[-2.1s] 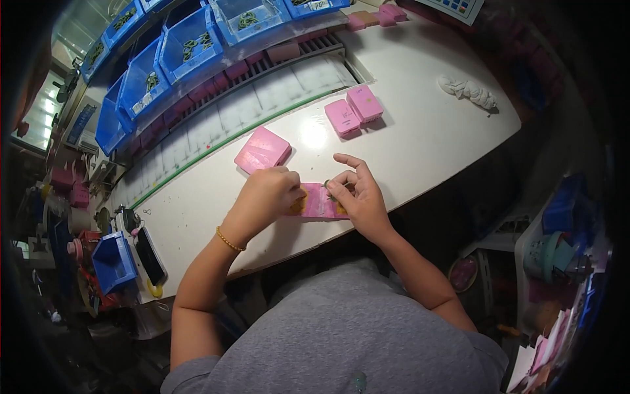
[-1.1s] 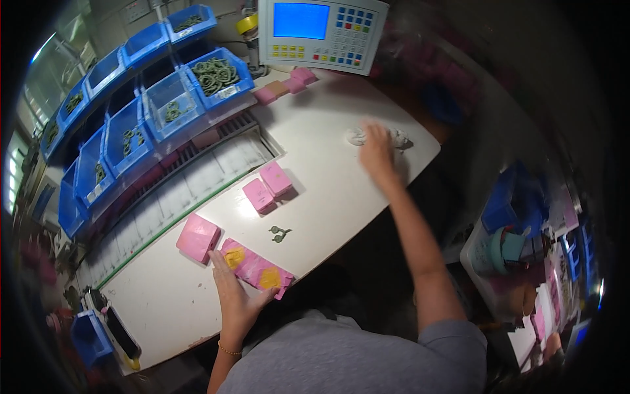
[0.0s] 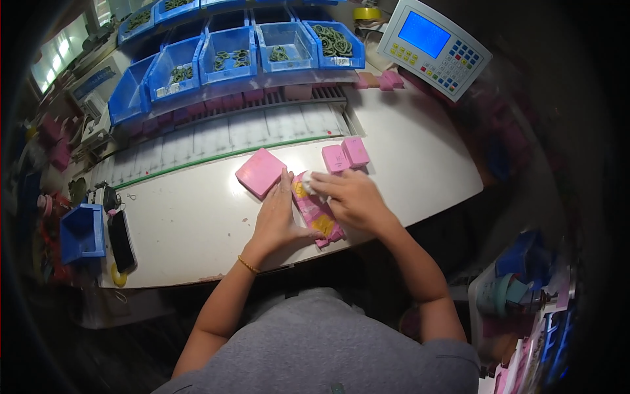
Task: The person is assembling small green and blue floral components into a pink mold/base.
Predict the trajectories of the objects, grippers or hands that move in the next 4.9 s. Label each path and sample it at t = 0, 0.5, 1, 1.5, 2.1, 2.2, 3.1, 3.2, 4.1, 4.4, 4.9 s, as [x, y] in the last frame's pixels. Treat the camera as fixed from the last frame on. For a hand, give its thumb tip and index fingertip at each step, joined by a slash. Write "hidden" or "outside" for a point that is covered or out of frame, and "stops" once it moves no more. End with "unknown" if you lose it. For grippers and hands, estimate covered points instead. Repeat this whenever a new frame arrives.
small pink rubber mold with yellow cavity: [316, 211] [324, 208] [313, 214] [305, 223] [229, 226] [226, 228] [109, 155] stops
twisted white cloth pouch: [315, 185] [389, 188] [408, 194] stops
green two-pronged wax piece: [343, 199] [343, 199] [343, 199] [343, 199] [342, 200] [341, 200] [328, 212] [292, 217] [269, 231] [246, 225] [249, 222]
left hand: [316, 233]/[280, 167] [311, 237]/[282, 171] [308, 240]/[289, 189] [292, 235]/[291, 217] [236, 234]/[222, 212] [235, 239]/[217, 214] [266, 217]/[264, 205] [293, 238]/[295, 225] [271, 235]/[281, 237] [250, 228]/[258, 232] [250, 228]/[257, 230]
right hand: [330, 197]/[312, 182] [382, 212]/[371, 184] [308, 231]/[313, 214] [306, 233]/[304, 214] [349, 207]/[351, 196] [350, 207]/[352, 203] [336, 221]/[337, 219] [304, 226]/[306, 221] [284, 261]/[281, 264] [277, 279]/[281, 277] [268, 283]/[283, 282]

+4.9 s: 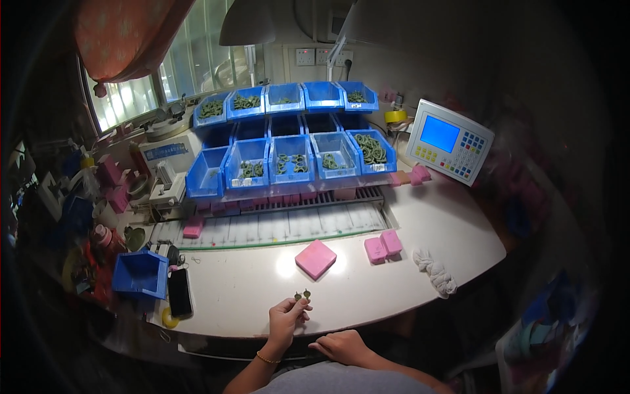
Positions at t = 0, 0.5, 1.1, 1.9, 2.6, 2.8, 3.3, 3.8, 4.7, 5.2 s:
large square pink rubber mold: [315, 259] [315, 259] [321, 256] [311, 274] [297, 281] [298, 280] [305, 282] [308, 292] [338, 282] [339, 284]
green branched leafy wax piece: hidden hidden hidden hidden hidden hidden [312, 279] [321, 285] [340, 295] [337, 294]
left hand: [303, 300]/[308, 303] [314, 139]/[311, 150] [323, 266]/[303, 240] [328, 308]/[301, 258] [320, 309]/[294, 270] [319, 309]/[295, 270] [316, 307]/[288, 278] [299, 296]/[291, 295] [336, 297]/[325, 303] [329, 296]/[321, 307]
right hand: [312, 347]/[325, 347] [361, 305]/[368, 312] [362, 301]/[366, 307] [316, 285]/[314, 268] [308, 288]/[304, 280] [304, 287]/[299, 279] [322, 272]/[320, 271] [305, 291]/[294, 268] [338, 301]/[342, 290] [335, 298]/[339, 290]

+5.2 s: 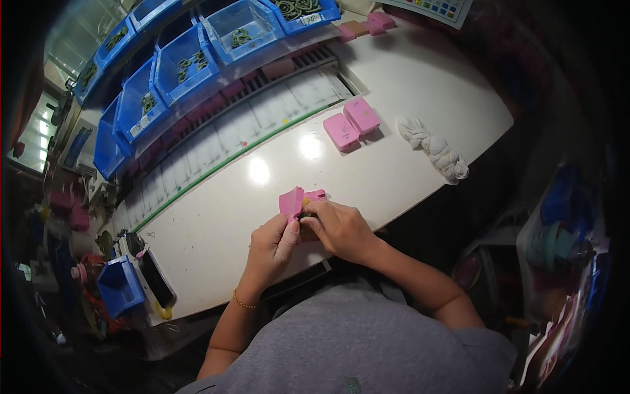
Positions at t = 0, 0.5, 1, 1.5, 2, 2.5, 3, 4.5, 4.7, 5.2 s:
large square pink rubber mold: [299, 206] [299, 205] [297, 204] [294, 205] [293, 209] [283, 212] [281, 212] [289, 215] [292, 214] [288, 219]
green branched leafy wax piece: [306, 215] [308, 215] [308, 215] [304, 214] [303, 211] [299, 207] [298, 207] [314, 208] [330, 205] [326, 190]
left hand: [295, 222]/[293, 237] [299, 222]/[293, 234] [300, 223]/[291, 236] [294, 223]/[292, 235] [289, 222]/[289, 237] [272, 223]/[280, 239] [270, 222]/[279, 236] [282, 231]/[249, 207] [316, 245]/[251, 197] [312, 251]/[252, 196]
right hand: [304, 222]/[307, 208] [306, 229]/[311, 190] [305, 228]/[310, 175] [303, 223]/[298, 173] [304, 221]/[299, 178] [294, 214]/[292, 177] [290, 213]/[289, 169] [311, 199]/[323, 168] [329, 198]/[336, 169] [292, 225]/[276, 211]

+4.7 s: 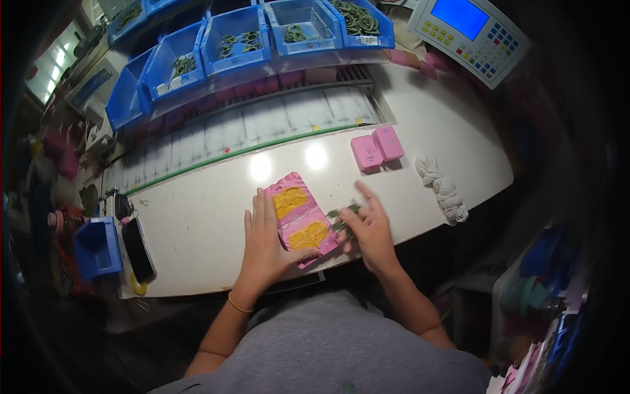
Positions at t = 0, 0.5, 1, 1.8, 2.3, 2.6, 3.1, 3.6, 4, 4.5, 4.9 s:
large square pink rubber mold: [300, 219] [283, 225] [281, 230] [286, 229] [290, 229] [286, 233] [279, 238] [290, 242] [292, 244] [299, 245] [303, 230]
twisted white cloth pouch: [442, 189] [442, 189] [442, 189] [442, 189] [442, 189] [432, 189] [279, 188] [325, 194] [338, 227] [343, 192] [427, 191]
green branched leafy wax piece: [344, 219] [345, 203] stops
right hand: [342, 212]/[351, 186] [299, 229]/[287, 212] [299, 220]/[282, 203] [328, 209]/[316, 204] [388, 181]/[381, 159] [433, 186]/[431, 158] [303, 230]/[285, 201] [340, 212]/[323, 193] [353, 250]/[334, 238] [319, 203]/[302, 190] [355, 221]/[356, 188]

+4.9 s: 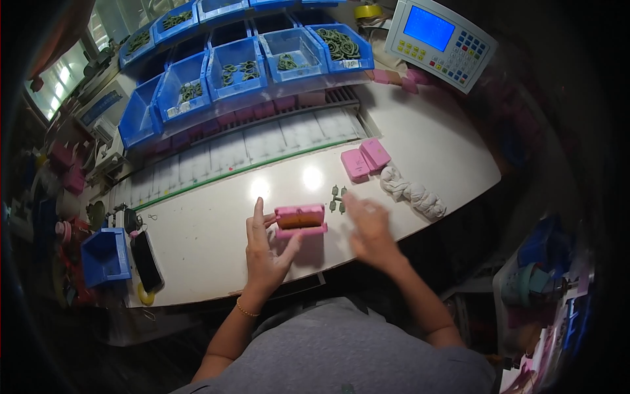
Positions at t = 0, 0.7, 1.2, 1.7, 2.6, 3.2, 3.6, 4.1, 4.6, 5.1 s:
large square pink rubber mold: [300, 221] [249, 214] [233, 222] [196, 152] [162, 168] stops
green branched leafy wax piece: [339, 199] [343, 197] [342, 195] [348, 196] [290, 207] [313, 219] [322, 233] [323, 235] [322, 236] [316, 242]
left hand: [300, 242]/[260, 200] [246, 231]/[236, 220] [252, 235]/[225, 205] [211, 150]/[182, 148] [300, 219]/[305, 212] [318, 231]/[319, 220] [329, 241]/[326, 223] [330, 243]/[327, 225] [326, 247]/[323, 228] [322, 248]/[319, 231]
right hand: [350, 227]/[348, 195] [334, 222]/[336, 206] [358, 204]/[360, 203] [364, 200]/[364, 199] [308, 219]/[303, 223] [315, 239]/[322, 228] [321, 239]/[329, 234] [321, 242]/[329, 235] [322, 252]/[324, 248] [312, 287]/[315, 285]

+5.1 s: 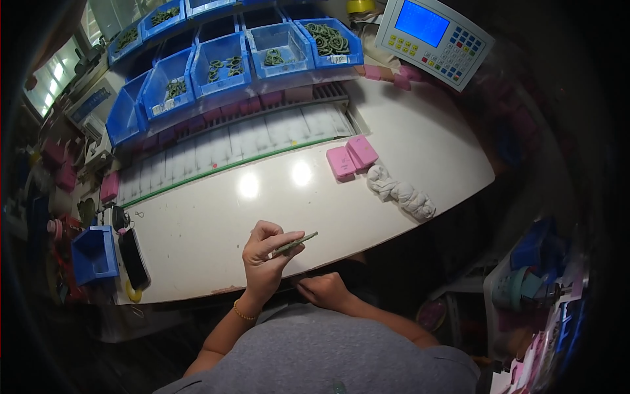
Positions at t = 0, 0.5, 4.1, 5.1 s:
twisted white cloth pouch: [401, 193] [401, 193] [429, 164] [436, 155]
small pink mold block with writing: [341, 163] [341, 163] [341, 163] [325, 195]
taller pink mold block: [361, 152] [361, 152] [361, 152] [334, 187]
left hand: [304, 249]/[300, 231] [305, 252]/[300, 234] outside [333, 207]/[318, 158]
right hand: [296, 286]/[300, 285] [323, 246]/[328, 229] [419, 168]/[420, 158] [339, 212]/[324, 170]

